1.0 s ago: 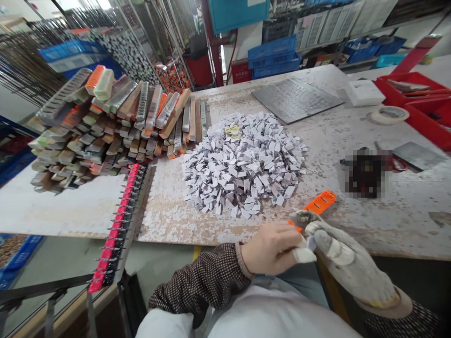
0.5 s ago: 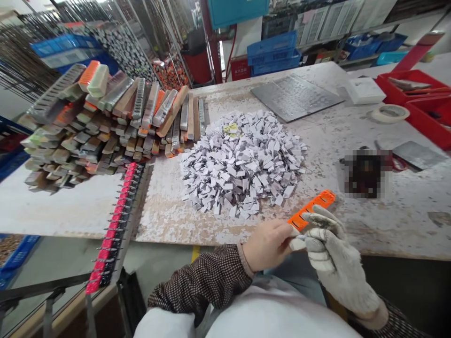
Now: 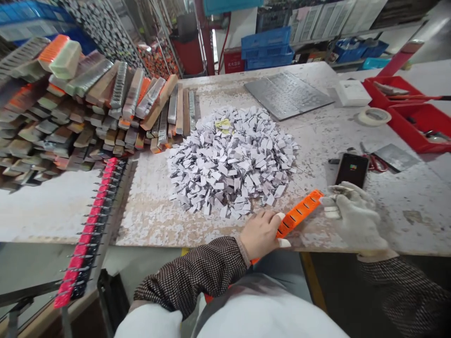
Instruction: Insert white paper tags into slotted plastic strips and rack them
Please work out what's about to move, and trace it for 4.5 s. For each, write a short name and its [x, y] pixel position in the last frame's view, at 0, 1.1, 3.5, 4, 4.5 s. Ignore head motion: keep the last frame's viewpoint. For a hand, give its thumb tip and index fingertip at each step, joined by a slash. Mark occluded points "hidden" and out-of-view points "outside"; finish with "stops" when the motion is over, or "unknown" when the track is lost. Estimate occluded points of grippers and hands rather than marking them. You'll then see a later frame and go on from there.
orange slotted plastic strip: [279, 231] [285, 230] [284, 222] stops
white paper tag: hidden hidden [309, 241] [314, 206] [314, 207]
left hand: [286, 244]/[280, 223] [292, 246]/[284, 223] [310, 252]/[290, 252] [296, 245]/[288, 216] [297, 242]/[289, 219]
right hand: [322, 205]/[323, 205] [320, 201]/[321, 202] [321, 246]/[315, 244] [316, 204]/[319, 205] [314, 204]/[311, 202]

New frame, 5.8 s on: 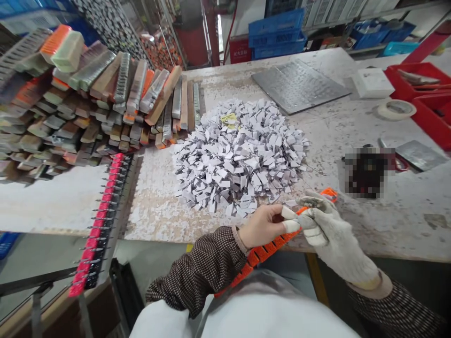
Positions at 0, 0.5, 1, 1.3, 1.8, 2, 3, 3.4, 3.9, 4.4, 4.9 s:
orange slotted plastic strip: [278, 242] [278, 242] [278, 242] [281, 222] [279, 218] [279, 219] [282, 238] [282, 238] [282, 238] [282, 238] [266, 232]
white paper tag: [298, 221] [320, 256] [307, 242] [315, 213] [314, 214] [314, 214] hidden hidden hidden hidden hidden
white paper tag: hidden hidden hidden hidden hidden hidden [305, 220] [311, 244] [307, 245] [321, 215] [311, 215]
left hand: [306, 229]/[295, 227] [333, 281]/[296, 270] [313, 257]/[298, 247] [296, 250]/[290, 225] [298, 249]/[291, 226] [298, 250]/[292, 227] [316, 229]/[297, 223] [320, 260]/[286, 259] [321, 259]/[287, 259] [264, 219]/[257, 214] [250, 211]/[252, 210]
right hand: [305, 216]/[299, 216] [325, 248]/[318, 244] [316, 232]/[314, 235] [314, 208]/[318, 211] [313, 210]/[310, 210] [312, 210]/[311, 210] [311, 224]/[307, 223] [318, 248]/[313, 237] [317, 250]/[313, 245] [319, 213]/[326, 222] [312, 211]/[311, 214]

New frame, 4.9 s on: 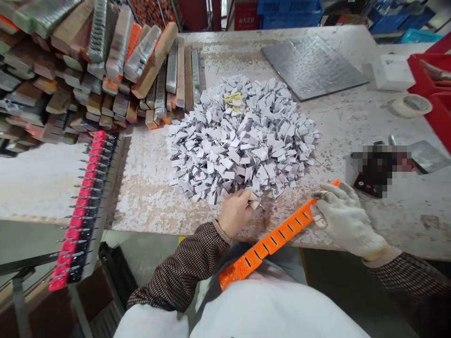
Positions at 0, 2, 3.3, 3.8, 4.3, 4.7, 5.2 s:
orange slotted plastic strip: [280, 235] [292, 240] [286, 236] [286, 236] [286, 236] [287, 230] [288, 230]
white paper tag: hidden hidden [292, 235] [316, 287] [294, 264] [306, 223] [306, 219]
left hand: [252, 204]/[253, 203] [293, 251]/[278, 243] [292, 249]/[288, 242] [335, 328]/[287, 293] [318, 289]/[282, 277] [287, 256]/[278, 229] [288, 254]/[280, 231]
right hand: [316, 207]/[314, 209] [315, 239]/[313, 240] [300, 236]/[295, 239] unknown

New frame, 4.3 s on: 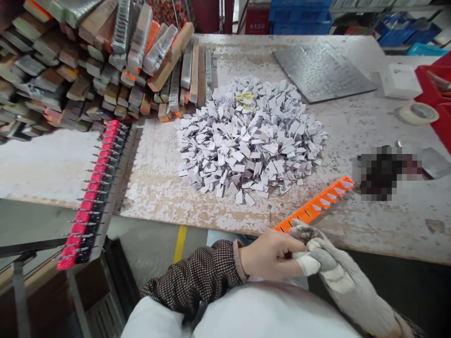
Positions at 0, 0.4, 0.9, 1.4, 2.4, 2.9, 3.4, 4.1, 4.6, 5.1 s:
white paper tag: [301, 254] [312, 219] [312, 216] hidden hidden hidden hidden hidden hidden hidden
white paper tag: hidden hidden hidden hidden [298, 240] [322, 274] [295, 252] [307, 215] stops
left hand: [326, 276]/[289, 266] [291, 250]/[284, 224] [292, 248]/[285, 226] [254, 191]/[257, 189] [315, 265]/[290, 247] [346, 322]/[294, 288] [309, 267]/[287, 260] [286, 253]/[278, 232] [287, 254]/[279, 234] [253, 209]/[243, 203]
right hand: [315, 248]/[305, 240] [311, 214]/[316, 219] [310, 210]/[314, 214] [318, 219]/[326, 218] unknown

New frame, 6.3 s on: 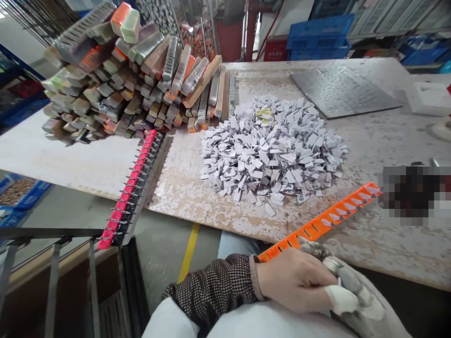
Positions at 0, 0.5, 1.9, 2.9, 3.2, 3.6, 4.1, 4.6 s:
white paper tag: [340, 282] [311, 266] [321, 228] hidden hidden hidden hidden hidden
white paper tag: hidden hidden hidden [295, 211] [308, 226] [332, 280] [308, 261] [315, 230]
left hand: [370, 326]/[312, 296] [339, 293]/[295, 275] [308, 259]/[294, 240] [293, 215]/[293, 215] [316, 237]/[299, 231] [352, 318]/[301, 285] [325, 276]/[295, 270] [308, 263]/[294, 238]

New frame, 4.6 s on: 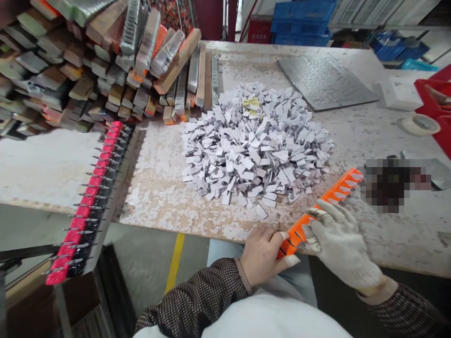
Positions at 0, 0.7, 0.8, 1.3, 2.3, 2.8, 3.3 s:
white paper tag: hidden hidden hidden hidden [317, 246] [308, 267] [314, 251]
left hand: [301, 265]/[286, 239] [297, 260]/[283, 240] [297, 260]/[283, 241] [278, 198]/[274, 192] [326, 263]/[292, 256] [349, 301]/[300, 286] [313, 279]/[294, 255]
right hand: [306, 224]/[307, 224] [304, 224]/[308, 228] [304, 222]/[304, 227] [311, 223]/[316, 216] unknown

